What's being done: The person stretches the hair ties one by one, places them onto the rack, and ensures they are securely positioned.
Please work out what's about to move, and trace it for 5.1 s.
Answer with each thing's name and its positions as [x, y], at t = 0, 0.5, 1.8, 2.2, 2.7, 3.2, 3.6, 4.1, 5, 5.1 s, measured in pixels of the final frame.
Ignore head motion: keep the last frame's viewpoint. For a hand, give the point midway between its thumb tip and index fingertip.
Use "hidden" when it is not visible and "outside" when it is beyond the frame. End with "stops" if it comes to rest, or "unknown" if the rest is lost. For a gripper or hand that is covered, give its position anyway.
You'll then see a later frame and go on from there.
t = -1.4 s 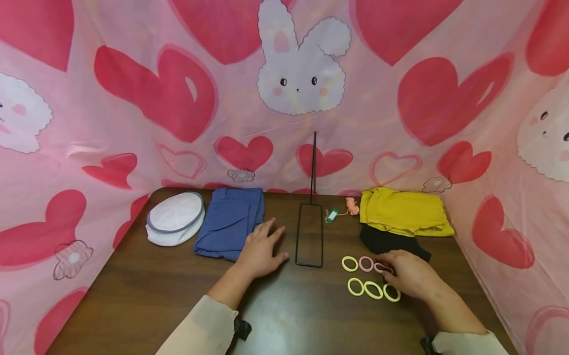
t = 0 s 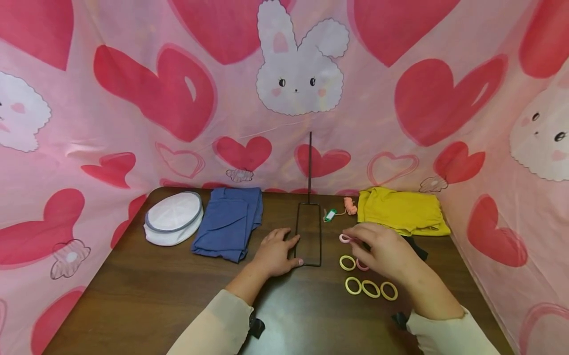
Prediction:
pink hair tie: [345, 238] [327, 221] [311, 192] [310, 189] [310, 172] [309, 157] [308, 146] [306, 141] stops
right hand: [348, 242] [329, 225] [315, 194] [315, 192] [313, 179] [314, 161] [313, 149] [314, 143] [331, 186] [333, 192]

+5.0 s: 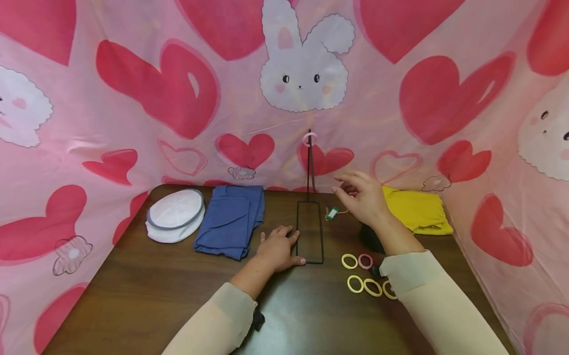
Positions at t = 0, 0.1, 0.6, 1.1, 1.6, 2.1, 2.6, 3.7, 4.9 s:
yellow hair tie: [349, 261] [349, 261] [349, 261] [349, 261] [349, 261] [350, 260] [345, 257] [331, 242] [323, 204]
right hand: [334, 185] [336, 190] [344, 218] [349, 243] [352, 257] [351, 262] [347, 261] [335, 245] [331, 206]

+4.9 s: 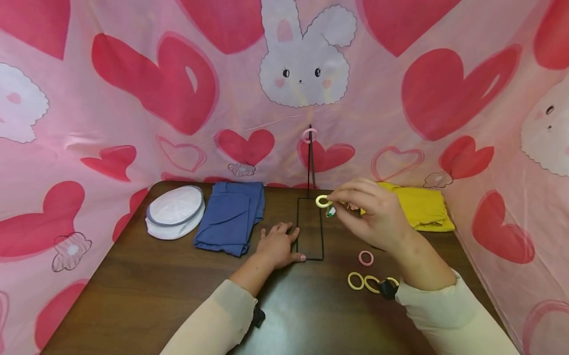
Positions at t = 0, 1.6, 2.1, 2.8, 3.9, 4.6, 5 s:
yellow hair tie: [324, 201] [315, 163] [313, 149] [310, 140] stops
right hand: [332, 203] [319, 168] [315, 154] [315, 143] [335, 189] [350, 222] [356, 235]

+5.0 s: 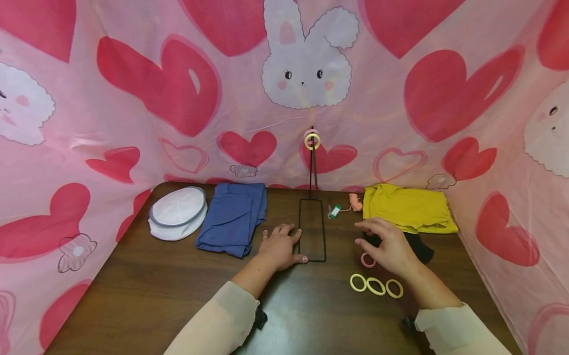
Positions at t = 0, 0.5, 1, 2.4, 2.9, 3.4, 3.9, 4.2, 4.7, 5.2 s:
pink hair tie: [368, 259] [368, 259] [368, 259] [354, 247] [341, 241] [328, 231] [321, 220] [320, 211] [319, 193] [318, 185]
right hand: [358, 236] [367, 251] [369, 260] [356, 251] [343, 245] [331, 235] [325, 223] [324, 214] [323, 196] [323, 189]

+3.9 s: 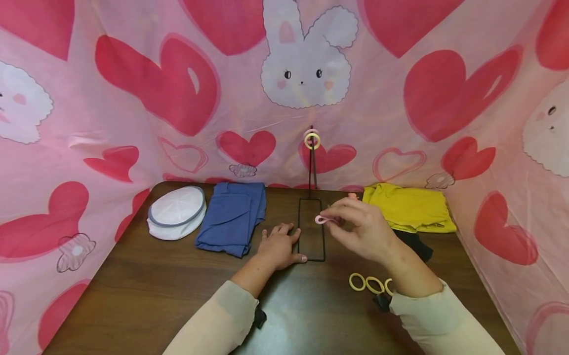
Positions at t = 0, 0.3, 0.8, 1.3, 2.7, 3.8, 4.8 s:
pink hair tie: [321, 219] [319, 210] [319, 192] [317, 184] [313, 147] stops
right hand: [324, 223] [323, 213] [323, 195] [323, 188] [317, 152] [329, 173] [348, 214]

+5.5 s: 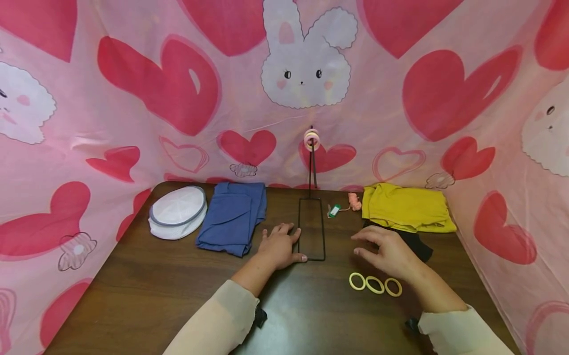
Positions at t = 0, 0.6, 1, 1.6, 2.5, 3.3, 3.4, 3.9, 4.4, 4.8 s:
yellow hair tie: [357, 281] [357, 281] [357, 280] [347, 269] [332, 235] [323, 203] [322, 198] [317, 187] [317, 179] [316, 172]
right hand: [355, 248] [357, 279] [357, 284] [348, 272] [336, 240] [330, 206] [329, 203] [324, 190] [321, 184] [318, 179]

